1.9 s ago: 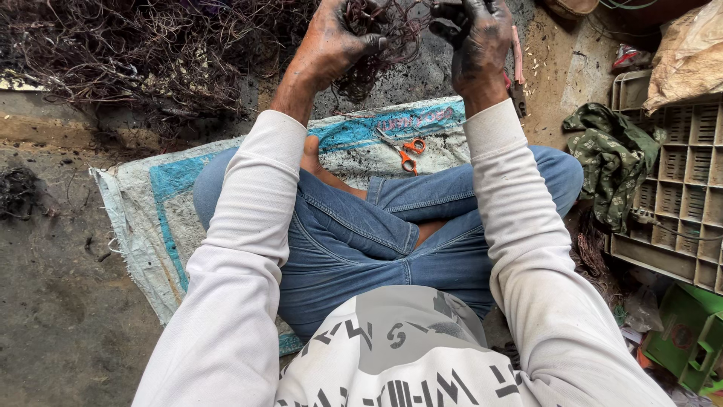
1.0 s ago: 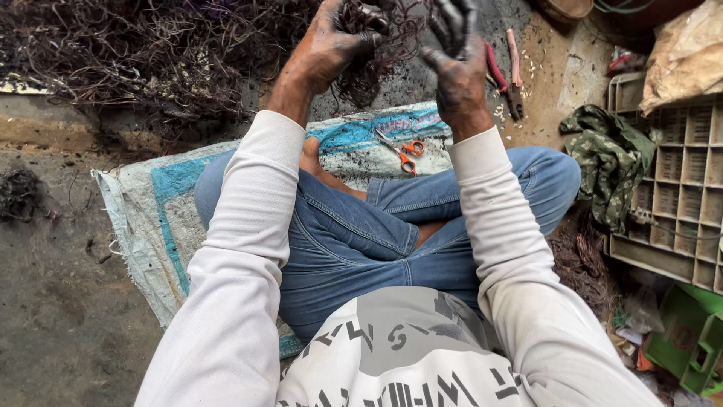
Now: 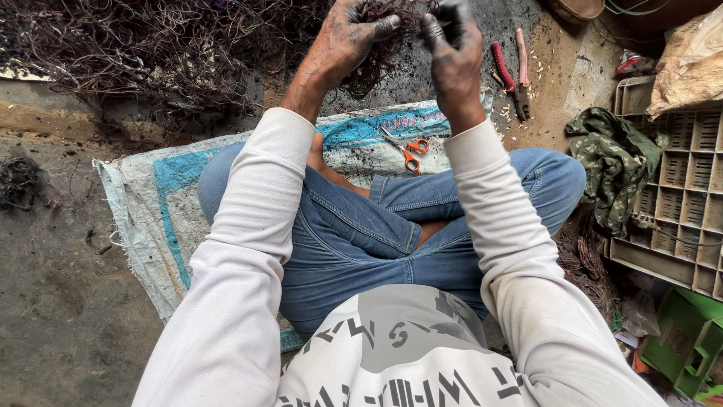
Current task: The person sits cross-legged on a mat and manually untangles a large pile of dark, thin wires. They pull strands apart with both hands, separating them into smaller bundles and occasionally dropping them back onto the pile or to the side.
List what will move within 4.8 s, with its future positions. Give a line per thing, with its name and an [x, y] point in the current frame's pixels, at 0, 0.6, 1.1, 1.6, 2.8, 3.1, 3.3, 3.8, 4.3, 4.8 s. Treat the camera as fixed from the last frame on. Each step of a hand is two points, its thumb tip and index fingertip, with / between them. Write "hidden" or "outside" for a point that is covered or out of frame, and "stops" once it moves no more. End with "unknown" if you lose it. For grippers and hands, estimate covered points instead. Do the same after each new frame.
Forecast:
tangled bundle of dark thin wires: [381, 36] [379, 37] [376, 37] [377, 39] [378, 39] [380, 39] [382, 38] [405, 27] [394, 21] [385, 28]
left hand: [392, 26]/[378, 2] [391, 37]/[378, 2] [387, 25]/outside [383, 23]/[369, 3] [389, 25]/[374, 2] [390, 20]/outside [386, 30]/[378, 6] [387, 33]/outside [355, 7]/outside [352, 22]/outside
right hand: [428, 21]/[439, 8] [412, 21]/[418, 24] [444, 17]/[462, 5] [419, 44]/[445, 3] [442, 17]/[441, 9] [430, 18]/[437, 5] [420, 10]/[419, 4] outside outside [431, 1]/outside

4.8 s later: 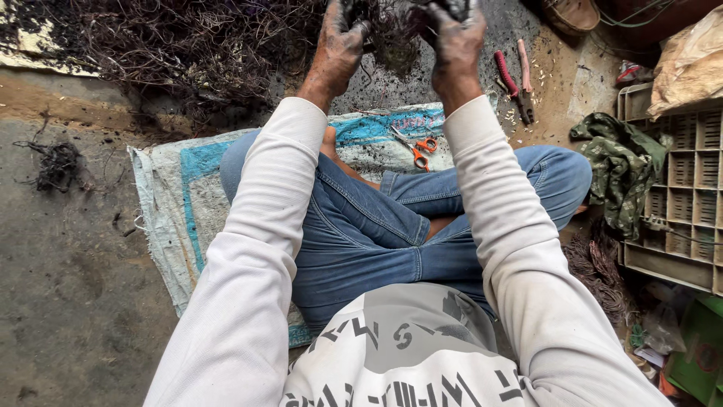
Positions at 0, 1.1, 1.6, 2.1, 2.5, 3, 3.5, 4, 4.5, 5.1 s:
tangled bundle of dark thin wires: [393, 32] [397, 27] [436, 38] [433, 46] [393, 43] [380, 37] [366, 37] [390, 33] [385, 31] [375, 41]
left hand: [363, 25]/outside [370, 22]/[371, 7] [356, 16]/[342, 12] unknown
right hand: [435, 7]/outside [395, 53]/outside [450, 12]/[437, 10] [465, 18]/[446, 12] [438, 27]/[431, 24] [403, 55]/[412, 27] [371, 64]/[394, 39] [426, 20]/[428, 12] [406, 38]/[410, 30] [383, 83]/[383, 74]

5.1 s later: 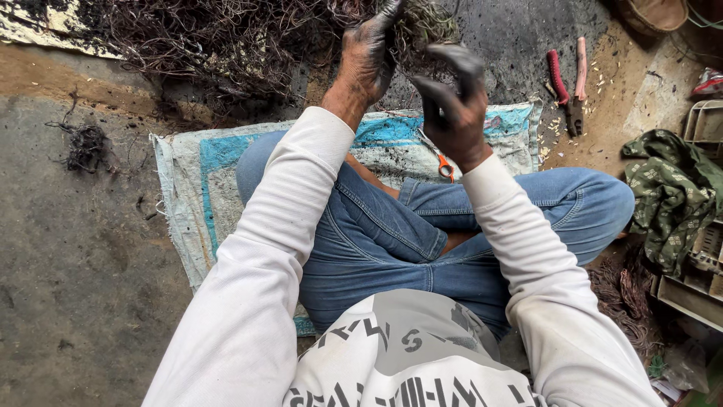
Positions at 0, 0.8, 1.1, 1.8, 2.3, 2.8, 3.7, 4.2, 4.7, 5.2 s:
tangled bundle of dark thin wires: [416, 32] [383, 46] [411, 56] [425, 54] [467, 50] [468, 64] [443, 70] [431, 50] stops
left hand: [395, 8]/[403, 13] [399, 44]/[404, 37] [436, 71]/[404, 57] [451, 92]/[399, 45] [479, 103]/[447, 48] [489, 115]/[436, 57] [462, 93]/[453, 70] [453, 73]/[462, 45] [446, 61]/[452, 59] [454, 72]/[460, 52]
right hand: [420, 84]/[422, 76] [446, 21]/outside [417, 14]/outside outside outside outside outside [471, 86]/[480, 63] [501, 90]/[510, 73] [489, 67]/[491, 69]

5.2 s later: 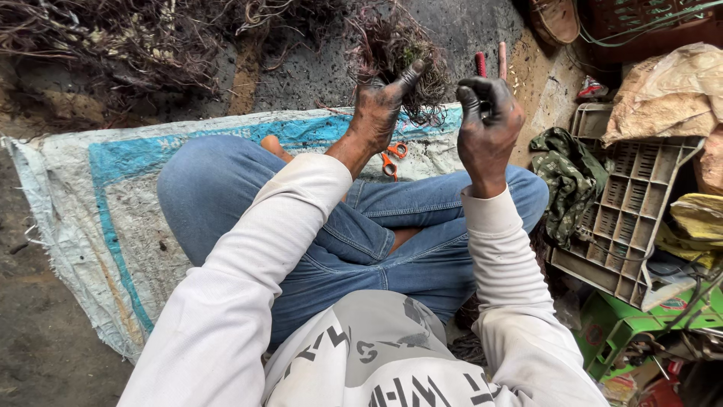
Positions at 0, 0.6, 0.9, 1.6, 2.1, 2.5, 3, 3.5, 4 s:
tangled bundle of dark thin wires: [400, 59] [399, 57] [389, 65] [404, 82] [402, 74] [403, 64] [403, 62] [394, 61] [419, 69]
left hand: [419, 83]/[425, 63] [416, 78]/[427, 55] [415, 85]/[410, 75] [426, 107]/[417, 81] [428, 100]/[431, 74] [422, 93]/[440, 68] [411, 92]/[436, 75] [429, 100]/[435, 80] [432, 107]/[422, 70]
right hand: [460, 85]/[460, 86] [444, 99]/[450, 94] [414, 128]/[406, 110] [366, 2]/outside [509, 52]/[497, 40] [446, 131]/[442, 117] [492, 106]/[494, 101] [396, 86]/[422, 23] outside

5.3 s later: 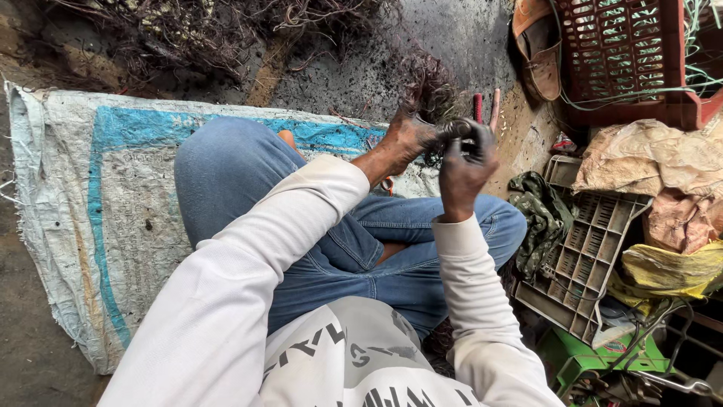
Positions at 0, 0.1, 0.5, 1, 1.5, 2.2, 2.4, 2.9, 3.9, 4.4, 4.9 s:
tangled bundle of dark thin wires: [429, 95] [432, 95] [442, 104] [446, 113] [431, 102] [444, 98] [440, 97] [439, 111] [446, 87] [445, 80] [427, 81]
left hand: [459, 134]/[451, 120] [460, 131]/[454, 111] [452, 127]/[441, 119] [441, 129]/[433, 104] [444, 108]/[442, 96] [456, 134]/[472, 123] [446, 125]/[462, 111] [443, 129]/[434, 98] [448, 97]/[456, 103] [421, 105]/[469, 92] [453, 97]/[445, 88]
right hand: [457, 131]/[456, 123] [452, 135]/[450, 126] [490, 103]/[486, 84] [391, 35]/[379, 32] [505, 104]/[501, 107] [467, 152]/[455, 132] [467, 151]/[450, 130] [380, 41]/[385, 17] [476, 126]/[481, 116] [488, 107]/[499, 95] [522, 99]/[536, 94]

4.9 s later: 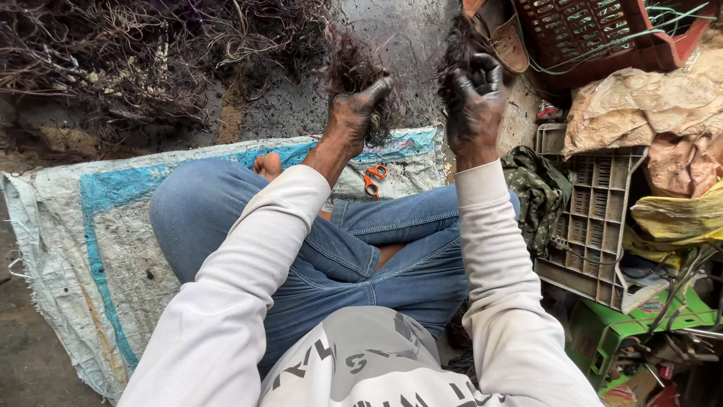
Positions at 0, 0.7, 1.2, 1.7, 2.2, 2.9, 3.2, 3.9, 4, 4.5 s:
tangled bundle of dark thin wires: [361, 77] [354, 73] [345, 76] [338, 81] [341, 81] [348, 87] [342, 82] [338, 75] [340, 77] [340, 81]
small tuft of dark reddish wires: [459, 54] [419, 76] [433, 66] [427, 73] [433, 69] [420, 76] [431, 74] [431, 78] [420, 84] hidden
left hand: [390, 86]/[385, 79] [379, 93]/[374, 101] [372, 96]/[363, 99] [362, 90]/[353, 87] [365, 95]/[356, 97] [379, 108]/[367, 109] [374, 97]/[357, 96] [366, 85]/[353, 82] [369, 87]/[356, 80] [363, 93]/[355, 84]
right hand: [458, 69]/[472, 59] [419, 88]/[418, 79] [417, 88]/[421, 63] [420, 76]/[431, 61] [417, 76]/[421, 57] [408, 82]/[411, 75] [412, 87]/[432, 55] [402, 96]/[417, 81] [393, 100]/[410, 95] [422, 77]/[453, 51]

